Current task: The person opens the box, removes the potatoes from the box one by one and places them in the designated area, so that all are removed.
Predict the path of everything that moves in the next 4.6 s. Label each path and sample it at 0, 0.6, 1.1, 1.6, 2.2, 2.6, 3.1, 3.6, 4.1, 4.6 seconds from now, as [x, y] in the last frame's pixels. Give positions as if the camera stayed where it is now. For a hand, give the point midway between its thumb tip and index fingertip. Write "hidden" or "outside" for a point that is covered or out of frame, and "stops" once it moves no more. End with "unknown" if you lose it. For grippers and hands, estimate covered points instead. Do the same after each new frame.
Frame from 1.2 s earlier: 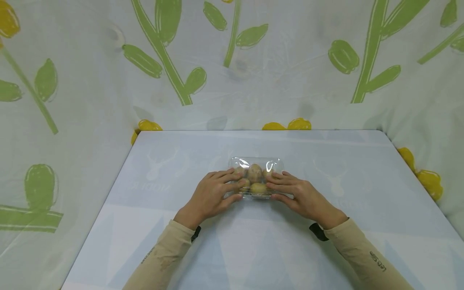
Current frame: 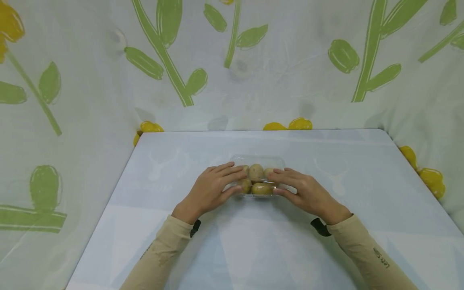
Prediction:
clear plastic hinged box: [257, 177] [257, 177] [257, 174] [257, 171] stops
left hand: [242, 182] [237, 170] [233, 151] [231, 141] [229, 145] [230, 147] [232, 153] [232, 156] [233, 155] [230, 158]
right hand: [271, 187] [276, 174] [289, 158] [290, 145] [286, 145] [284, 148] [280, 155] [279, 158] [279, 159] [282, 157]

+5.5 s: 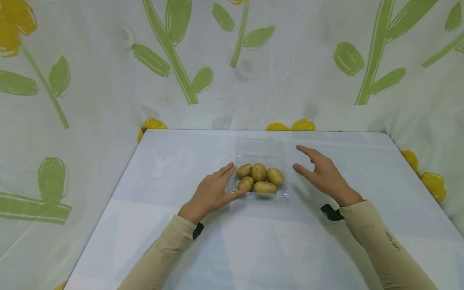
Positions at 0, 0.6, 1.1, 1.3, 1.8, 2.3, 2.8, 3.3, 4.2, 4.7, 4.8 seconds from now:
smooth oval potato: [275, 176] [275, 176] [275, 176] [275, 176] [274, 175] [274, 175] [274, 175] [274, 174] [278, 168] [292, 163] [296, 161]
right hand: [295, 157] [280, 161] [270, 166] [268, 170] [270, 177] [271, 177] [271, 178] [272, 178] [277, 171] [288, 163] [293, 162]

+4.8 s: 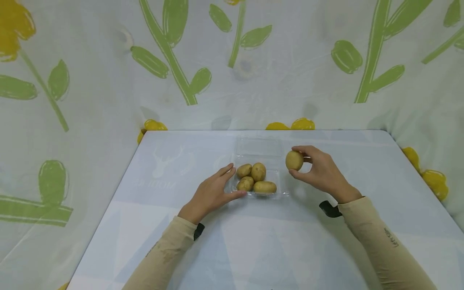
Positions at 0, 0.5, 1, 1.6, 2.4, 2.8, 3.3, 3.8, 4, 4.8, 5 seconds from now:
smooth oval potato: [294, 160] [306, 157] [303, 159] [299, 161] [301, 162] [304, 163] stops
right hand: [291, 162] [302, 158] [299, 159] [296, 160] [298, 161] [300, 159] [302, 156] [297, 153] [295, 152] [268, 160] [264, 162]

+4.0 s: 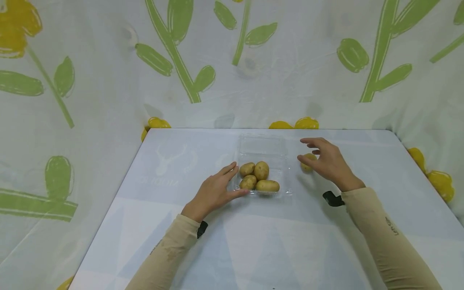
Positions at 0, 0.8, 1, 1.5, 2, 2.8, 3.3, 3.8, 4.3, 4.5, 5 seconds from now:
round speckled potato: [261, 171] [261, 171] [261, 171] [261, 171] [261, 171] [261, 170] [261, 170] [263, 165] [277, 156] [285, 152] [315, 148]
right hand: [299, 151] [272, 158] [268, 161] [264, 168] [259, 171] [256, 170] [257, 170] [258, 166] [273, 157] [281, 154] [312, 149]

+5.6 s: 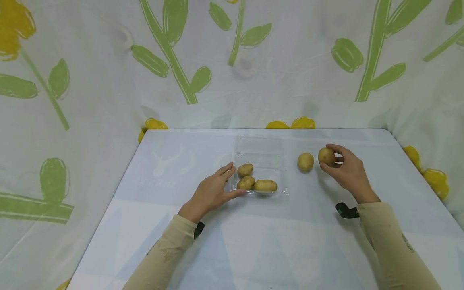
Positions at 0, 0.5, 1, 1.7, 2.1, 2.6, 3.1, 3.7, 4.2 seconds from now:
right hand: [323, 155] [319, 162] [319, 162] [323, 156] [311, 155] [278, 162] [264, 172] [257, 183] [257, 185]

